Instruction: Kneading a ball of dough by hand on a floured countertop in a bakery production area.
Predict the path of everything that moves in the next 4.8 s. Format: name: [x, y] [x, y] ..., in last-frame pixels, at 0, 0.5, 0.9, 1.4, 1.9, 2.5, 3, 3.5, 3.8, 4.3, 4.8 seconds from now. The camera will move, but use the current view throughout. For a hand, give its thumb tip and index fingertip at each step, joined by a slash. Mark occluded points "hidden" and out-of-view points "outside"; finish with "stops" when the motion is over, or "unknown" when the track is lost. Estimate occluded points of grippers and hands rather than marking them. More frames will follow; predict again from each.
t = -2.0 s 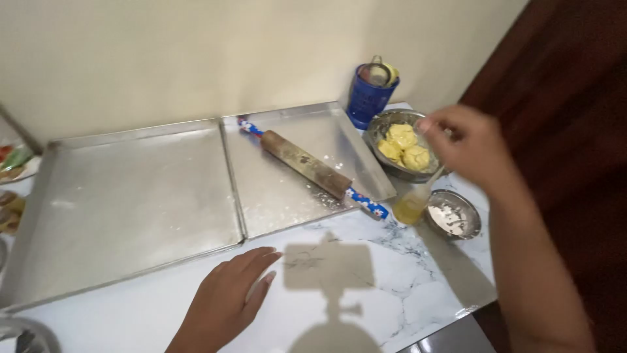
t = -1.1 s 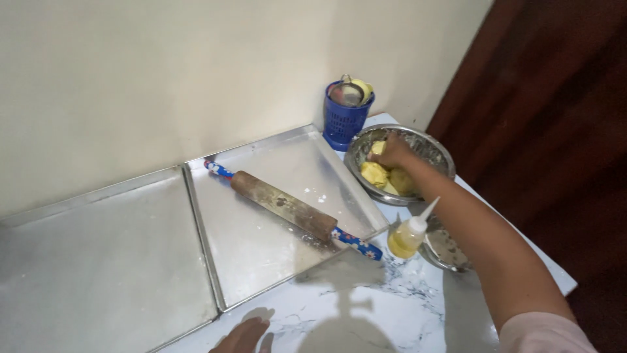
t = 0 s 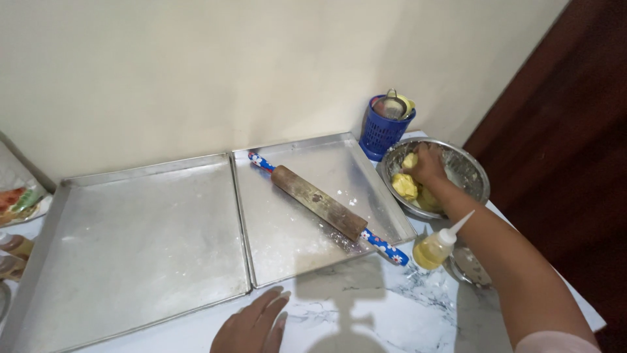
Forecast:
yellow dough ball: [411, 161] [413, 162] [417, 166] [421, 164] [423, 161] [420, 164] [428, 170] [420, 176] [433, 168] [425, 170] [422, 169]
left hand: [281, 323]/[285, 296] [291, 318]/[297, 296] [373, 208]/[372, 196] [389, 183]/[388, 162] [394, 181]/[384, 160] [391, 182]/[380, 163] [389, 181]/[379, 163] stops
right hand: [401, 172]/[415, 150] [401, 172]/[409, 152] [401, 176]/[415, 161] [403, 177]/[418, 160] [405, 176]/[416, 163] [408, 177]/[419, 162] [424, 185]/[420, 171] [421, 196]/[408, 181] [426, 181]/[423, 162] [421, 179]/[416, 163] [406, 178]/[427, 179]

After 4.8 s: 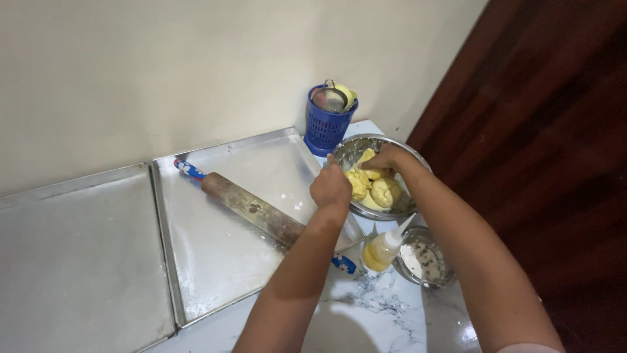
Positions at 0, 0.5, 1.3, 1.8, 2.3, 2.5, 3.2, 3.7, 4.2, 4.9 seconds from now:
yellow dough ball: [370, 162] [374, 143] [308, 154] outside [183, 352] [191, 330] outside outside outside outside
left hand: [337, 174]/[327, 155] [337, 172]/[327, 154] [153, 257]/[142, 228] outside outside/[51, 346] outside/[38, 348] outside/[31, 347] outside/[39, 346] outside/[44, 345] outside/[45, 344]
right hand: [360, 168]/[381, 167] [367, 150]/[383, 139] [306, 156]/[314, 148] outside/[157, 347] outside/[174, 338] [193, 348]/[187, 313] outside outside outside/[205, 352] [216, 348]/outside

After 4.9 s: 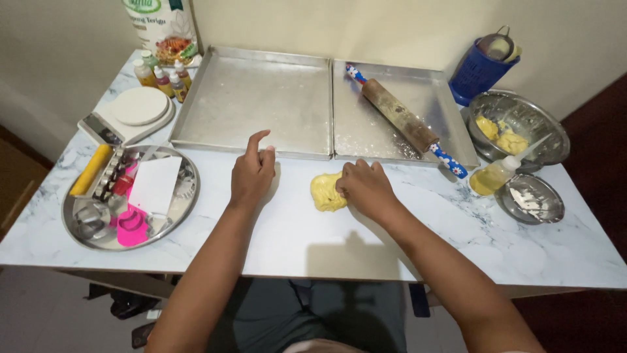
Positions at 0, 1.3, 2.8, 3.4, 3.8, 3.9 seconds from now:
left hand: [270, 149]/[268, 133] [305, 135]/[302, 119] [285, 135]/[280, 120] stops
right hand: [347, 194]/[344, 196] [342, 181]/[339, 180] [326, 194]/[313, 187] [340, 194]/[329, 167] [347, 199]/[327, 174] [346, 198]/[325, 172]

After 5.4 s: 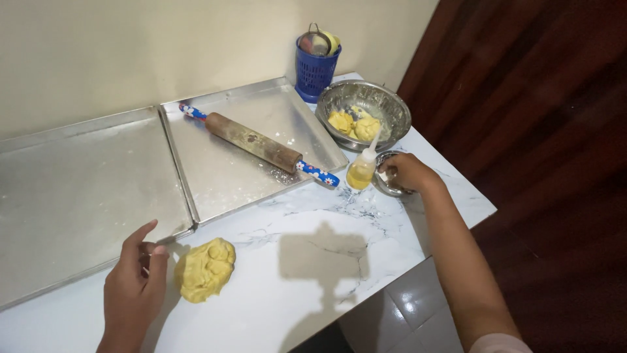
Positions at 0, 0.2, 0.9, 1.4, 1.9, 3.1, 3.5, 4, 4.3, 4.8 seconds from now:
left hand: [161, 250]/[151, 226] [161, 249]/[149, 225] [160, 248]/[148, 225] [155, 250]/[143, 227] [156, 250]/[145, 225] [152, 248]/[143, 225] [152, 248]/[142, 225] [150, 245]/[141, 222] stops
right hand: [393, 185]/[381, 172] [392, 185]/[384, 176] [395, 177]/[388, 171] [392, 176]/[386, 170] [397, 181]/[389, 170] [404, 169]/[404, 165] [391, 184]/[384, 173] [394, 182]/[385, 174] [393, 181]/[386, 173] [398, 170]/[393, 161]

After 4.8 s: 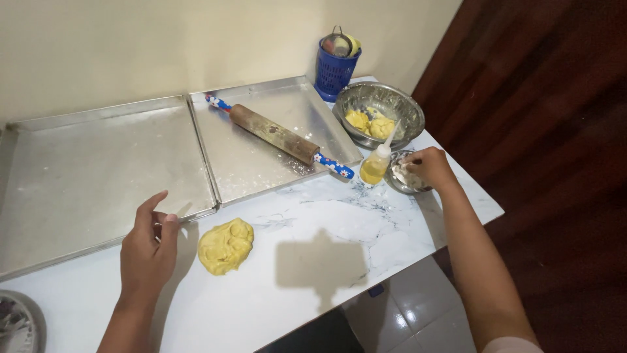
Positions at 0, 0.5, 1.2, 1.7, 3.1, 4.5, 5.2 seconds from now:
left hand: [173, 218]/[164, 196] [172, 216]/[160, 194] [173, 206]/[167, 184] [149, 203]/[143, 181] [157, 202]/[154, 183] [148, 202]/[141, 182] [147, 202]/[142, 181]
right hand: [408, 167]/[403, 158] [430, 145]/[427, 140] [235, 217]/[222, 212] [228, 207]/[220, 203] [244, 222]/[231, 212] [250, 250]/[215, 236] [259, 239]/[234, 242]

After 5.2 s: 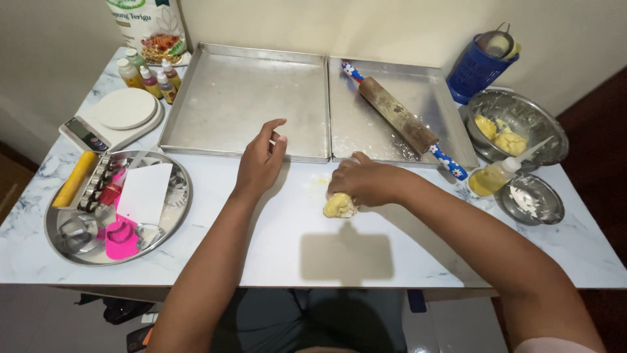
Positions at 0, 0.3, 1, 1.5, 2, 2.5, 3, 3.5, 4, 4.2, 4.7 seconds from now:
yellow dough ball: [340, 204] [345, 186] [330, 167] [335, 169] [344, 166] [344, 171] [329, 165] [325, 192] stops
right hand: [355, 206]/[333, 200] [355, 197]/[342, 178] [338, 172]/[334, 155] [341, 173]/[341, 155] [352, 172]/[352, 155] [351, 175]/[354, 155] [336, 175]/[334, 159] [340, 199]/[340, 180] [349, 204]/[344, 185] [372, 199]/[356, 183] [363, 205]/[354, 200]

